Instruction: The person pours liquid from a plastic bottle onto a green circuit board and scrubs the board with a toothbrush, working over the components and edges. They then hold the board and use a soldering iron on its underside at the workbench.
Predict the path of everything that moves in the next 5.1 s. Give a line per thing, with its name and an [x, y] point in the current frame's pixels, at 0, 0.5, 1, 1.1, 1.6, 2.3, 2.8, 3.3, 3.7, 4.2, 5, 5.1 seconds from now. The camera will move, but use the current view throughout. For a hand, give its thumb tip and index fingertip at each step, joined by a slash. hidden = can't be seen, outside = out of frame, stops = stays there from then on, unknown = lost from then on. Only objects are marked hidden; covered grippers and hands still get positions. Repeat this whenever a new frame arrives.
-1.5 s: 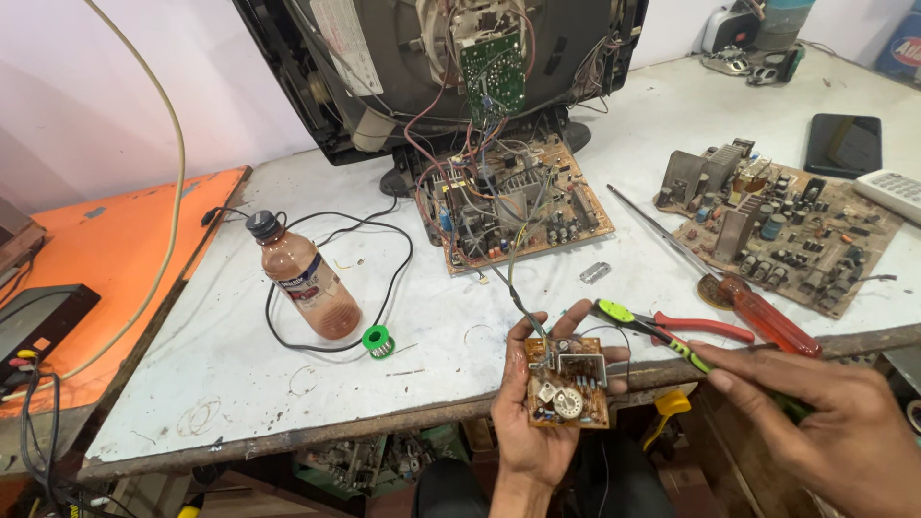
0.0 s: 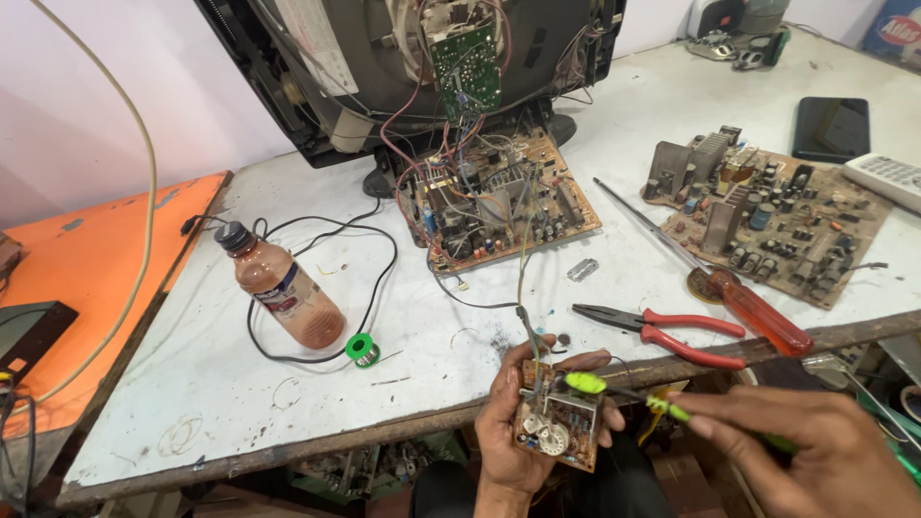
small green and brown circuit board: [558, 416] [557, 391] [565, 379] [557, 376] [566, 377] [557, 377] [557, 376] [557, 371] stops
green and black toothbrush: [676, 411] [725, 393] [628, 412] [617, 416] [632, 411] [658, 434] [653, 448] [662, 444] [692, 438] [673, 433] [630, 465] [626, 465]
left hand: [505, 368]/[548, 333] [504, 352]/[543, 319] stops
right hand: [708, 436]/[685, 408] [760, 426]/[748, 393] [666, 478]/[648, 430] [668, 477]/[643, 423] [669, 473]/[644, 423] [685, 480]/[676, 429] [691, 501]/[677, 449] [688, 503]/[668, 444] [714, 481]/[704, 436] [701, 479]/[691, 439] [676, 511]/[651, 458] [672, 517]/[643, 462]

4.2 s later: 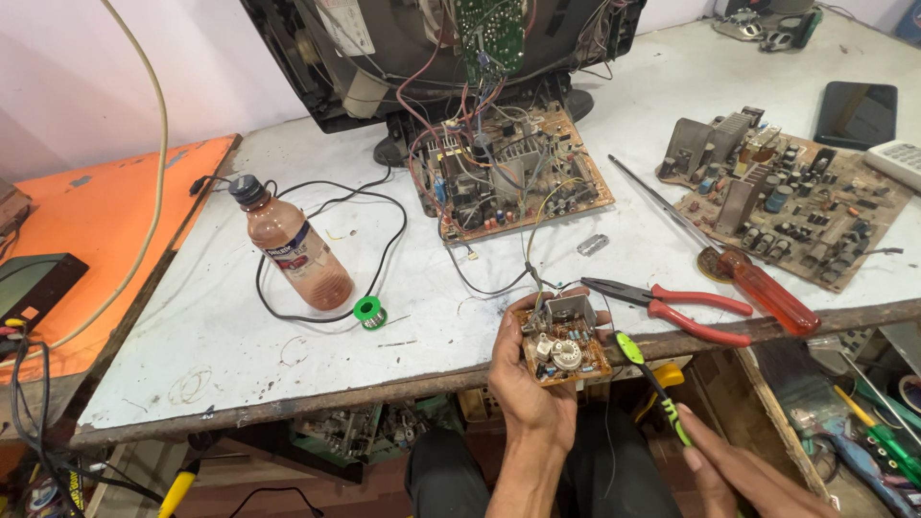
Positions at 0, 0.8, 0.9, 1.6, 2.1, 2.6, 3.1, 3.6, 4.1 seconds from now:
small green and brown circuit board: [563, 340] [573, 342] [567, 343] [567, 353] [563, 357] [569, 363] [573, 357] [576, 337] [566, 350]
green and black toothbrush: [669, 410] [625, 439] [620, 440] [659, 410] [639, 405] [653, 415] [663, 409] [596, 430] [635, 406]
left hand: [513, 318]/[546, 295] [518, 317]/[554, 297] [515, 318]/[552, 297] [513, 320]/[553, 302] [511, 320]/[555, 302] [520, 321]/[565, 306] [524, 318]/[572, 303] [522, 333]/[555, 298] [511, 335]/[552, 301]
right hand: [693, 455]/[687, 416] [666, 484]/[646, 433] [662, 491]/[638, 438] [682, 458]/[671, 415] [681, 453]/[661, 405] [704, 457]/[670, 410] [722, 459]/[697, 411] [616, 494]/[615, 439] [669, 452]/[661, 405]

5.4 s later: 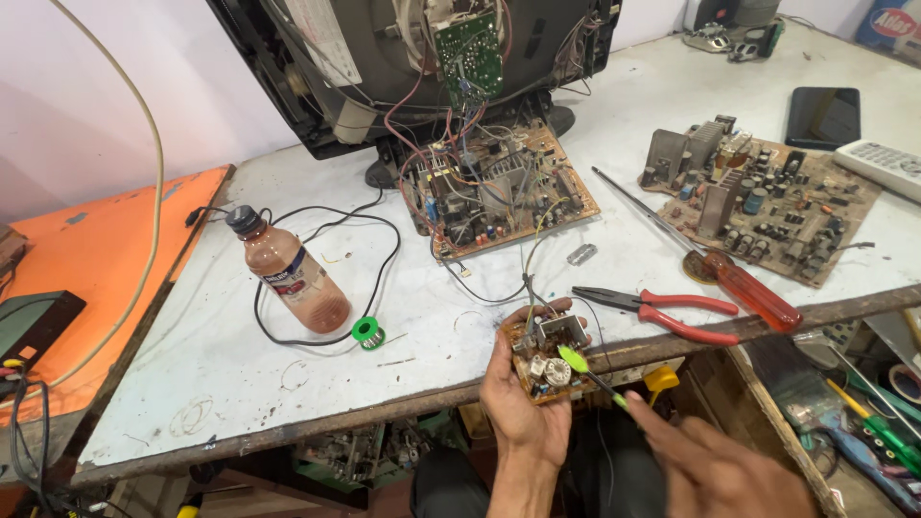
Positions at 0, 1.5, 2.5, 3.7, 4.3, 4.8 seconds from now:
small green and brown circuit board: [551, 357] [552, 357] [590, 406] [582, 406] [562, 402] [549, 390]
green and black toothbrush: [625, 403] [648, 425] [664, 383] [656, 386] [595, 446] [614, 449]
left hand: [496, 330]/[535, 305] [497, 332]/[536, 302] [543, 373]/[547, 348] [568, 404]/[539, 351] [545, 392]/[540, 345] [489, 360]/[533, 341]
right hand: [679, 458]/[643, 403] [674, 460]/[665, 416] [626, 431]/[630, 403] [620, 431]/[626, 402] [597, 476]/[603, 424] [632, 479]/[623, 436]

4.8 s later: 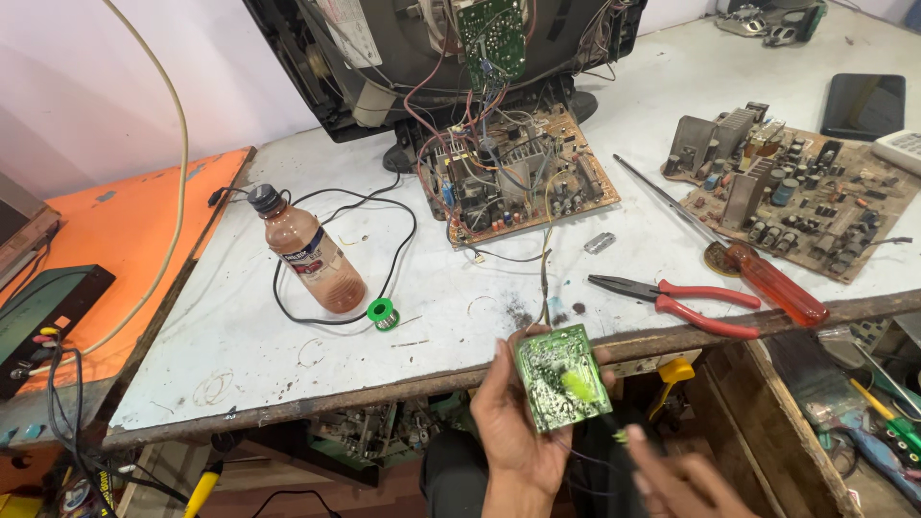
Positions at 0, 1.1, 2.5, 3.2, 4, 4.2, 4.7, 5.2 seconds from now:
small green and brown circuit board: [561, 377] [552, 323] [555, 329] [548, 321] [540, 318] [542, 320] [546, 321] [550, 325]
green and black toothbrush: [625, 439] [582, 389] [588, 355] [600, 405] [596, 414] [597, 390] [605, 350] [599, 342]
left hand: [502, 345]/[547, 328] [498, 284]/[530, 286] [505, 289]/[536, 292] [498, 287]/[526, 290] [493, 288]/[518, 288] [495, 286]/[520, 286] stops
right hand: [642, 470]/[634, 427] [624, 423]/[598, 375] [605, 405]/[583, 359] [638, 427]/[614, 385] [629, 440]/[609, 394] [631, 434]/[614, 387] [624, 404]/[604, 358] [611, 391]/[587, 345]

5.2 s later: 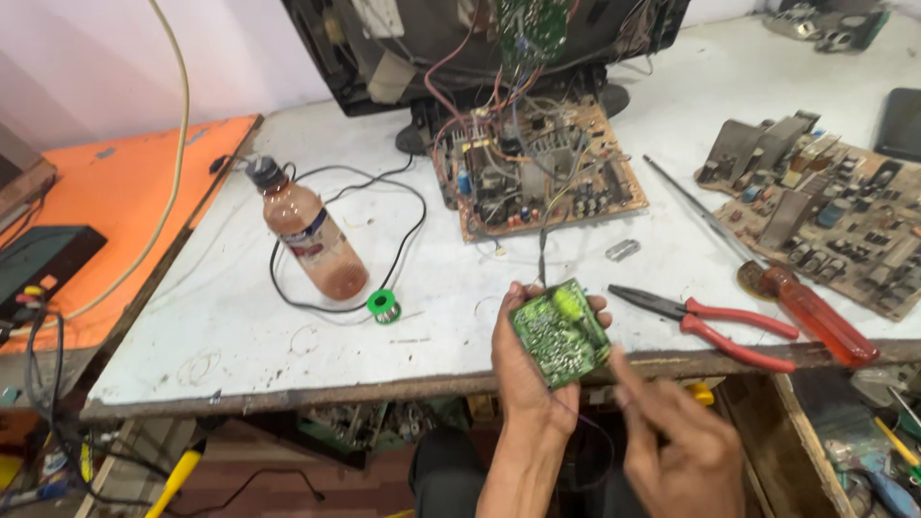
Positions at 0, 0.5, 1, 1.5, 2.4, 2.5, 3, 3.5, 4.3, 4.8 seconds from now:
green and black toothbrush: [613, 357] [727, 312] [703, 263] [710, 271] stops
left hand: [511, 289]/[540, 294] [505, 292]/[540, 297] [519, 302]/[545, 295] [552, 319]/[520, 260] [524, 356]/[530, 280] [523, 353]/[529, 279] [523, 349]/[529, 280] [525, 343]/[531, 278] [522, 341]/[524, 295] [520, 349]/[544, 299]
right hand: [621, 411]/[601, 360] [740, 355]/[740, 308] [698, 301]/[689, 250] [576, 317]/[578, 284] [575, 331]/[579, 301] stops

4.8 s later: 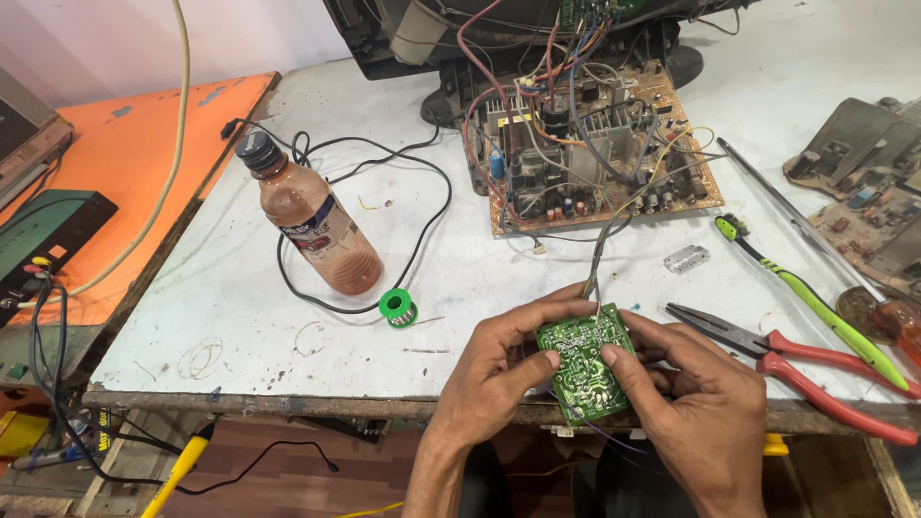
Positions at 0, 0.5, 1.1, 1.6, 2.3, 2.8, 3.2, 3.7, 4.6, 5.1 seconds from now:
left hand: [554, 366]/[587, 311] [561, 374]/[590, 309] [563, 373]/[585, 297] [564, 374]/[585, 303] [564, 372]/[586, 304] [561, 373]/[586, 306] [565, 369]/[589, 301] [568, 387]/[591, 305] [601, 411]/[579, 300] [600, 412]/[581, 302]
right hand: [615, 352]/[622, 309] [615, 353]/[623, 311] [615, 354]/[625, 313] [614, 355]/[623, 313] [615, 355]/[625, 314] [616, 353]/[625, 311] [615, 351]/[625, 310] [614, 356]/[623, 316] [681, 323]/[684, 287] [710, 278]/[694, 257]

